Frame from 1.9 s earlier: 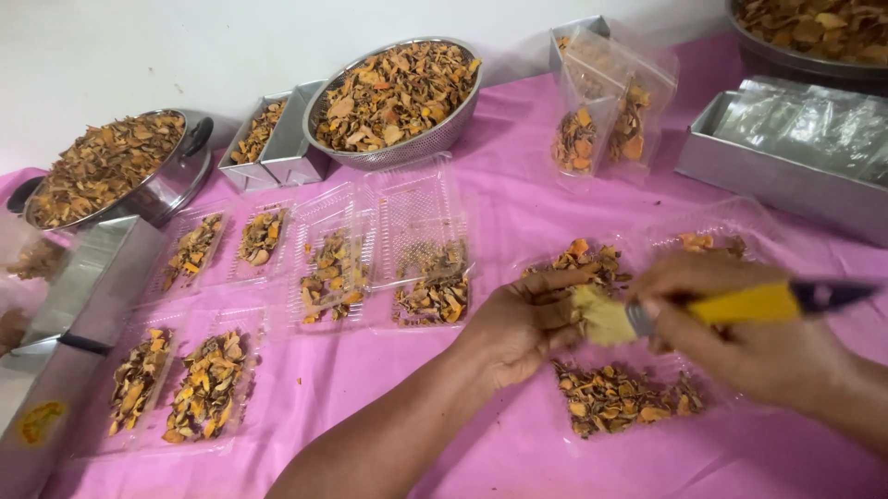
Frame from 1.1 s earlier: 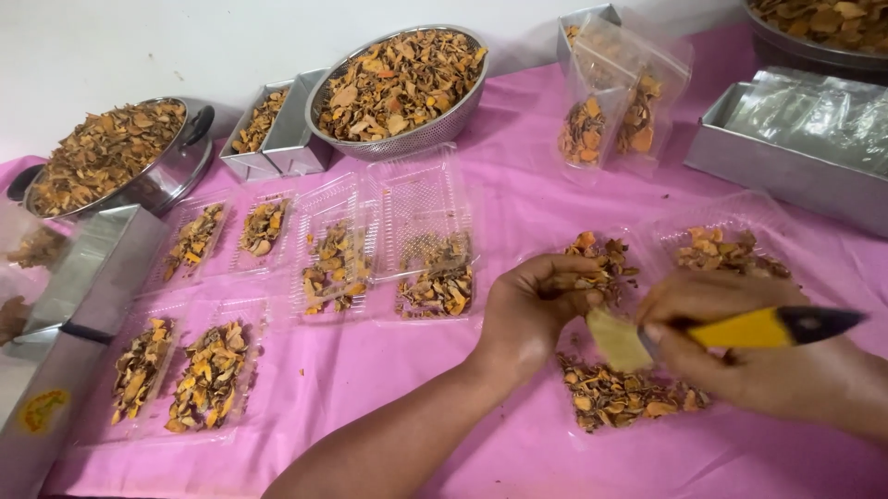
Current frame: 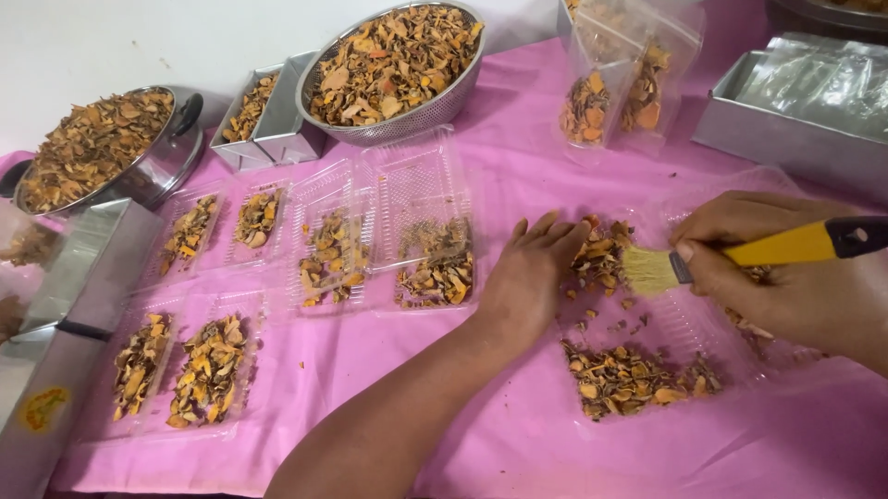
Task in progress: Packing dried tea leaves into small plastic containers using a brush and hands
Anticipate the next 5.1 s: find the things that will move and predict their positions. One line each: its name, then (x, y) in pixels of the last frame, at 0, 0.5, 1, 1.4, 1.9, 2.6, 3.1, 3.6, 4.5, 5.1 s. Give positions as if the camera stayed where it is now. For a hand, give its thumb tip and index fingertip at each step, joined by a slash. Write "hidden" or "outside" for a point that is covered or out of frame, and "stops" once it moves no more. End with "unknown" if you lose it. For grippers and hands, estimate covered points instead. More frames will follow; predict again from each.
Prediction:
yellow-handled paintbrush: (756, 252) (744, 258) (666, 300) (675, 277) (738, 242) (742, 240) (755, 232) (763, 230) (797, 238) (786, 252)
left hand: (600, 291)/(592, 229) (597, 292)/(565, 266) (544, 243)/(581, 219) (560, 247)/(595, 223) (597, 381)/(617, 387) (609, 396)/(603, 411) (593, 391)/(616, 408) (608, 374)/(627, 378) (587, 293)/(596, 273) (597, 288)/(604, 269)
right hand: (687, 248)/(676, 248) (674, 272)/(665, 277) (636, 321)/(606, 301) (637, 298)/(612, 272) (660, 253)/(646, 243) (667, 250)/(653, 242) (675, 242)/(665, 237) (678, 243)/(667, 236) (709, 253)/(681, 251) (702, 266)/(690, 280)

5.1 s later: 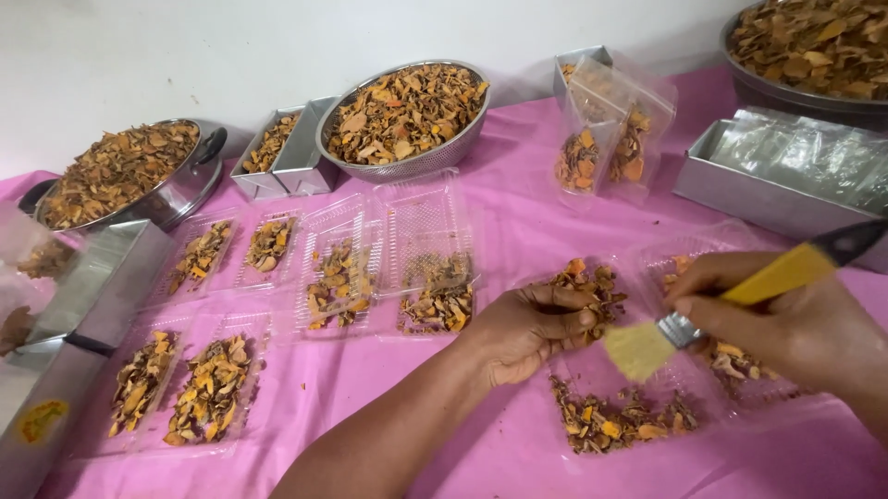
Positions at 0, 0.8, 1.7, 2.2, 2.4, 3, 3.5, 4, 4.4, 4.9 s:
yellow-handled paintbrush: (749, 291) (757, 232) (743, 238) (742, 272) (736, 247) (745, 234) stops
left hand: (587, 320)/(593, 304) (574, 280)/(573, 262) (613, 377)/(624, 393) (594, 296)/(586, 273) (580, 287)/(574, 272) (576, 317)/(582, 334) (597, 422)/(617, 445) (597, 424)/(606, 430) (604, 437)/(598, 431) (601, 432)/(603, 445)
right hand: (678, 302)/(669, 315) (688, 237)/(678, 235) (682, 233)/(676, 243) (678, 266)/(664, 255) (675, 252)/(664, 244) (683, 229)/(672, 234) (676, 233)/(669, 240) stops

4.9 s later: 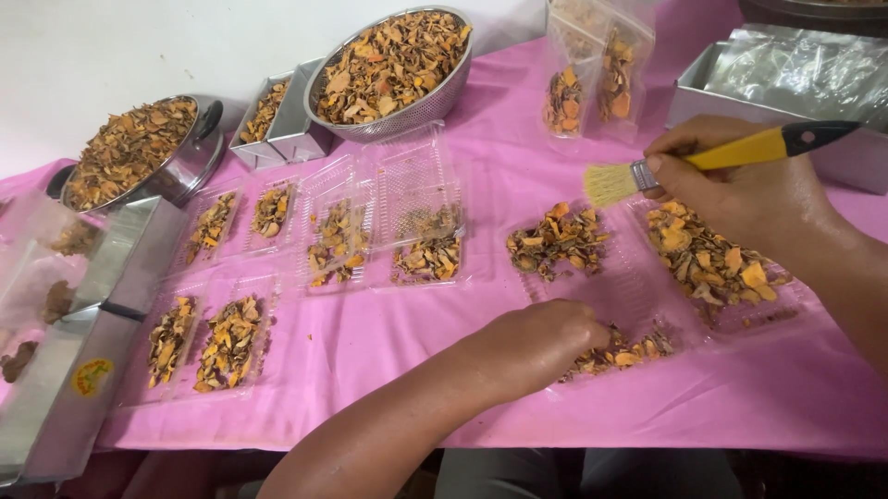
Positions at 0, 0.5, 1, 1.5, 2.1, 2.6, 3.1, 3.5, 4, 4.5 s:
yellow-handled paintbrush: (719, 157) (723, 158) (726, 159) (707, 221) (691, 201) (695, 176) (732, 138) (725, 144) (715, 156) (711, 159)
left hand: (579, 357)/(582, 369) (555, 338)/(599, 348) (572, 325)/(592, 325) (543, 258)/(549, 237) (540, 255)/(548, 235) (539, 242)/(549, 218) (566, 223)/(581, 213) (570, 241)/(595, 230) (532, 344)/(567, 356) (559, 344)/(605, 348)
right hand: (653, 160)/(646, 166) (657, 161)/(649, 165) (658, 163)/(649, 169) (639, 235)/(626, 238) (638, 222)/(628, 225) (646, 184)/(628, 188) (671, 141)/(666, 149) (663, 148)/(662, 164) (653, 162)/(649, 174) (651, 166)/(645, 175)

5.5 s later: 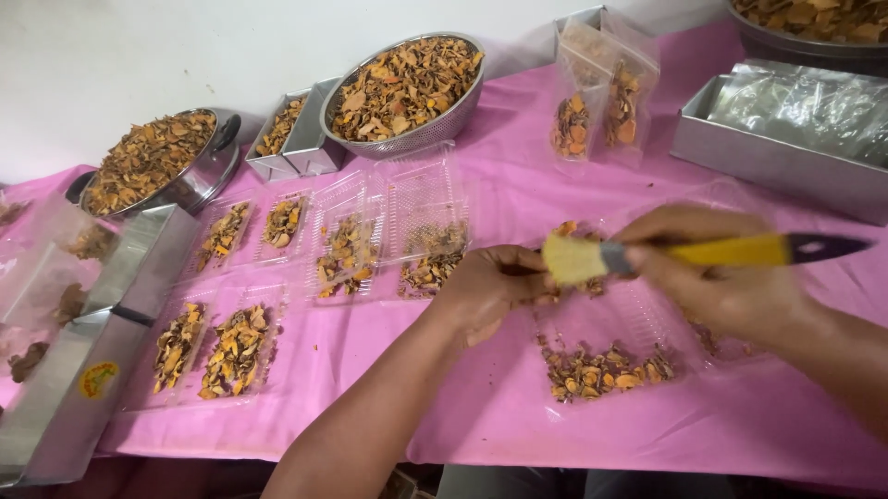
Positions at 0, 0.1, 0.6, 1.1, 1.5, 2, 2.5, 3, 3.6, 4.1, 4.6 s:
yellow-handled paintbrush: (702, 254) (672, 273) (721, 204) (729, 185) (681, 251) (666, 327) (660, 338) (628, 354) (660, 314) (640, 318) (639, 318)
left hand: (547, 287)/(551, 270) (540, 277)/(543, 263) (553, 251)/(552, 240) (562, 247)/(566, 259) (514, 328)/(569, 320) (487, 350)/(534, 323) (543, 399)/(540, 352) (537, 382)/(525, 341) (531, 351)/(527, 320) (525, 342)/(526, 353) (597, 372)/(626, 358)
right hand: (630, 256)/(615, 247) (615, 281)/(599, 275) (655, 218)/(645, 215) (662, 189)/(656, 199) (628, 277)/(614, 275) (630, 352)/(591, 350) (643, 356)/(602, 355) (593, 352)/(557, 356) (640, 332)/(595, 329) (624, 337)/(585, 335) (619, 338)/(581, 331)

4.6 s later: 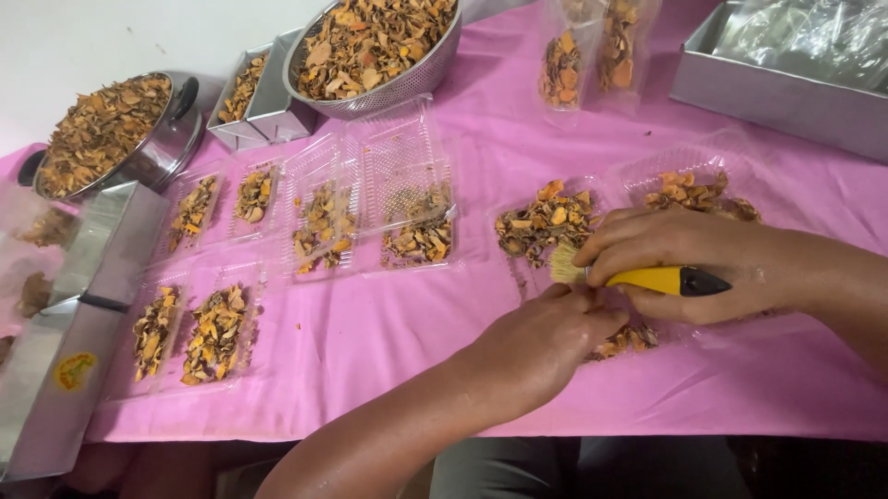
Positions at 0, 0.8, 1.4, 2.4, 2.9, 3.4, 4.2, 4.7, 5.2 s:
yellow-handled paintbrush: (641, 277) (641, 276) (643, 275) (749, 169) (695, 203) (722, 189) (693, 202) (711, 158) (707, 147)
pinch of dried orange slices: hidden hidden hidden (547, 270) (553, 271) (539, 247) (541, 252) (539, 244) hidden
left hand: (595, 336)/(625, 319) (610, 343)/(644, 330) (567, 355)/(618, 353) (540, 267)/(545, 253) (547, 272)/(550, 257) (534, 255)/(540, 244) (535, 257)/(538, 245) (538, 243)/(539, 229) (539, 227)/(542, 225)
right hand: (620, 301)/(578, 295) (617, 301)/(580, 291) (626, 303)/(586, 292) (672, 186)/(653, 178) (642, 223)/(622, 224) (645, 217)/(624, 209) (647, 215)/(627, 225) (659, 184)/(648, 200) (660, 165)/(649, 183)

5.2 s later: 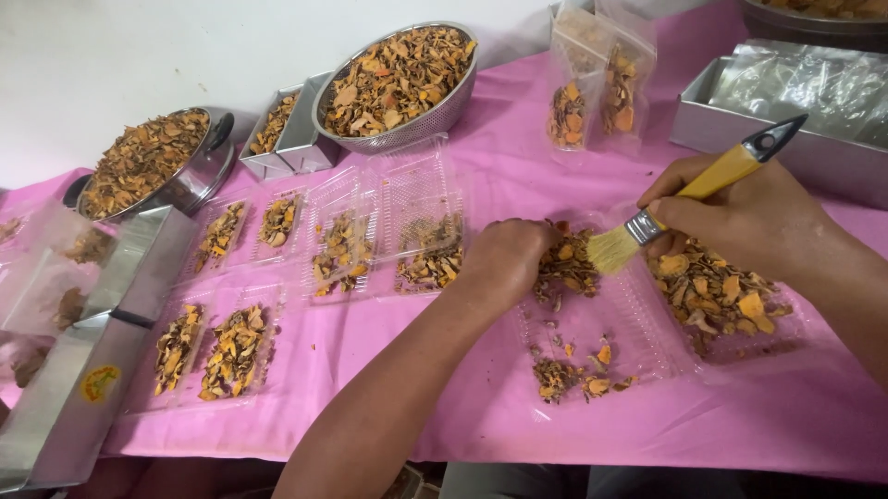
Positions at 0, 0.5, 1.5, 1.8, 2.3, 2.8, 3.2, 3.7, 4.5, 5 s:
yellow-handled paintbrush: (697, 191) (694, 191) (687, 196) (689, 196) (686, 199) (724, 178) (672, 224) (696, 189) stops
left hand: (543, 260)/(546, 258) (547, 251)/(548, 244) (552, 330)/(584, 313) (541, 337)/(539, 350) (516, 342)/(528, 354) (567, 311)/(574, 303) (549, 256)/(550, 245) (522, 264)/(543, 241) (563, 376)/(628, 377) (563, 391)/(568, 404)
right hand: (654, 207)/(644, 222) (652, 207)/(642, 219) (647, 213)/(636, 224) (648, 212)/(638, 224) (645, 214)/(634, 226) (659, 193)/(642, 189) (632, 239)/(616, 239) (650, 205)/(638, 212) stops

